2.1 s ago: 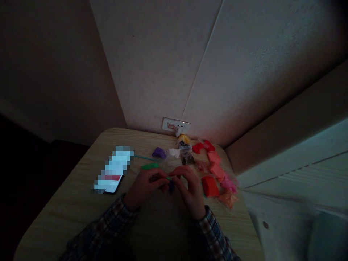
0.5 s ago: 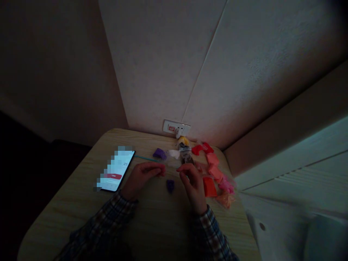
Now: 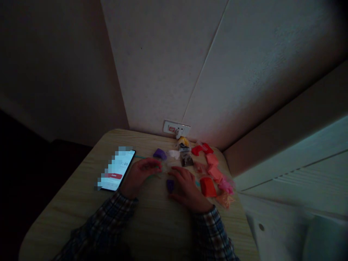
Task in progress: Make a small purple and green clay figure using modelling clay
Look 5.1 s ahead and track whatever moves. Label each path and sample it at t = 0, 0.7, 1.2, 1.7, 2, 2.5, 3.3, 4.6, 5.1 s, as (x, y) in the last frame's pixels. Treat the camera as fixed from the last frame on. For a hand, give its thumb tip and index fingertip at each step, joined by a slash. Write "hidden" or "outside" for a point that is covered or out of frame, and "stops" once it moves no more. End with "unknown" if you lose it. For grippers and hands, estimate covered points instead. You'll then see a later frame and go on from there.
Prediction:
teal plastic clay knife: hidden hidden (184, 176) (185, 176) (185, 177) (186, 174) (189, 173) (185, 178) (180, 183)
left hand: (161, 169)/(159, 165) (158, 163)/(157, 168) (162, 170)/(158, 172) (157, 183)/(156, 181) (155, 180)/(154, 184) (157, 184)/(155, 184) (161, 190)/(155, 189) (161, 191)/(155, 192) (162, 189)/(160, 190)
right hand: (171, 196)/(168, 175) (170, 188)/(170, 175) (189, 176)/(188, 169) (191, 177)/(190, 177) (192, 177)/(190, 178) (192, 175)/(190, 177) (193, 174)/(189, 176) (188, 179)/(185, 183) (183, 183)/(182, 190)

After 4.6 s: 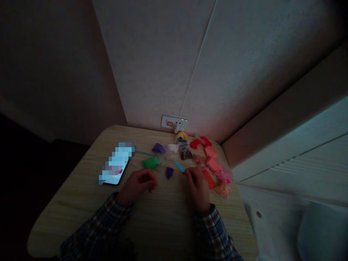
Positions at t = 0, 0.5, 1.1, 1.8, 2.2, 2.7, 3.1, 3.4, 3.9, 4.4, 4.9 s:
teal plastic clay knife: (184, 170) (179, 175) (179, 174) (176, 179) (175, 185) (174, 188) stops
left hand: (160, 183)/(155, 184) (161, 181)/(160, 182) (161, 190)/(164, 192) (159, 187)/(163, 182) (161, 185)/(163, 181) (161, 185)/(163, 185) (160, 185)/(163, 187) (160, 186)/(163, 188) (161, 186)/(163, 188) (161, 187)/(163, 190) (162, 187)/(165, 187)
right hand: (187, 171)/(184, 175) (182, 174)/(180, 181) (182, 174)/(180, 180) (179, 179)/(179, 179) (178, 184)/(178, 186) (176, 186)/(176, 188) (175, 186)/(176, 188) (175, 186)/(176, 188) (176, 185)/(176, 188) stops

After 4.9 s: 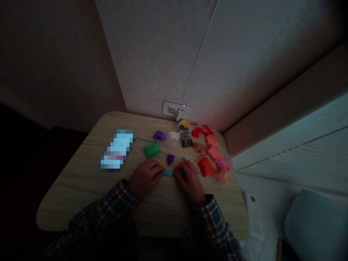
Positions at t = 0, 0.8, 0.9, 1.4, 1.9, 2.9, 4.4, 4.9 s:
teal plastic clay knife: (173, 174) (174, 173) (174, 173) (174, 171) (173, 172) (180, 166) (171, 175) (169, 176)
small green clay piece: hidden hidden hidden (169, 169) (168, 171) (163, 172) (160, 173) (160, 173)
left hand: (162, 173)/(165, 172) (164, 173)/(165, 172) (165, 173)/(166, 171) (165, 169)/(165, 166) (164, 171)/(167, 169) (163, 171)/(164, 172) (155, 179)/(159, 177) (155, 178)/(159, 175)
right hand: (175, 172)/(174, 172) (176, 171)/(176, 173) (176, 171)/(176, 174) (178, 170)/(175, 171) (176, 171)/(173, 172) (182, 168)/(179, 170) (175, 177)/(172, 180) (174, 179)/(171, 182)

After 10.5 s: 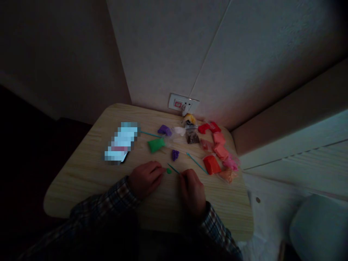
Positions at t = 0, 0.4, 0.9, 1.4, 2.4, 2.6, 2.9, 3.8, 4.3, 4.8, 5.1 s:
teal plastic clay knife: (177, 172) (177, 172) (176, 171) (175, 172) (176, 169) (174, 172) (176, 170) (180, 167) (180, 167) (178, 167) (172, 165)
left hand: (162, 174)/(166, 171) (166, 175)/(168, 172) (166, 176)/(168, 175) (167, 176)/(168, 176) (166, 173)/(166, 171) (168, 171)/(166, 169) (166, 168)/(160, 171) (161, 157)/(164, 156) (161, 160)/(163, 159) (160, 161)/(161, 161) (158, 161)/(159, 161)
right hand: (183, 175)/(180, 180) (183, 175)/(180, 181) (183, 171)/(179, 175) (182, 171)/(178, 176) (180, 172)/(178, 174) (178, 174)/(175, 177) (180, 173)/(177, 175) (184, 170)/(181, 172) (183, 171)/(181, 172) (182, 170)/(179, 172) (178, 169)/(174, 171)

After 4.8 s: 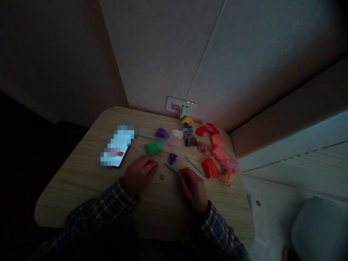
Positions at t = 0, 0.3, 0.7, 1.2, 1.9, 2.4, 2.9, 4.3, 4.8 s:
teal plastic clay knife: (176, 171) (170, 169) (168, 169) (176, 174) (179, 174) (178, 172) (181, 171) (176, 173) (178, 173)
left hand: (157, 166)/(159, 165) (155, 165)/(157, 165) (155, 165)/(156, 164) (163, 180)/(162, 174) (162, 176)/(163, 175) (163, 178)/(161, 173) (151, 171)/(159, 167) (148, 171)/(156, 170) (147, 173)/(155, 172)
right hand: (180, 174)/(177, 176) (176, 173)/(171, 175) (174, 173)/(168, 174) (179, 177)/(177, 179) (182, 177)/(180, 179) (181, 176)/(179, 178) (184, 175)/(182, 175) (180, 177)/(178, 179) (181, 177)/(178, 179)

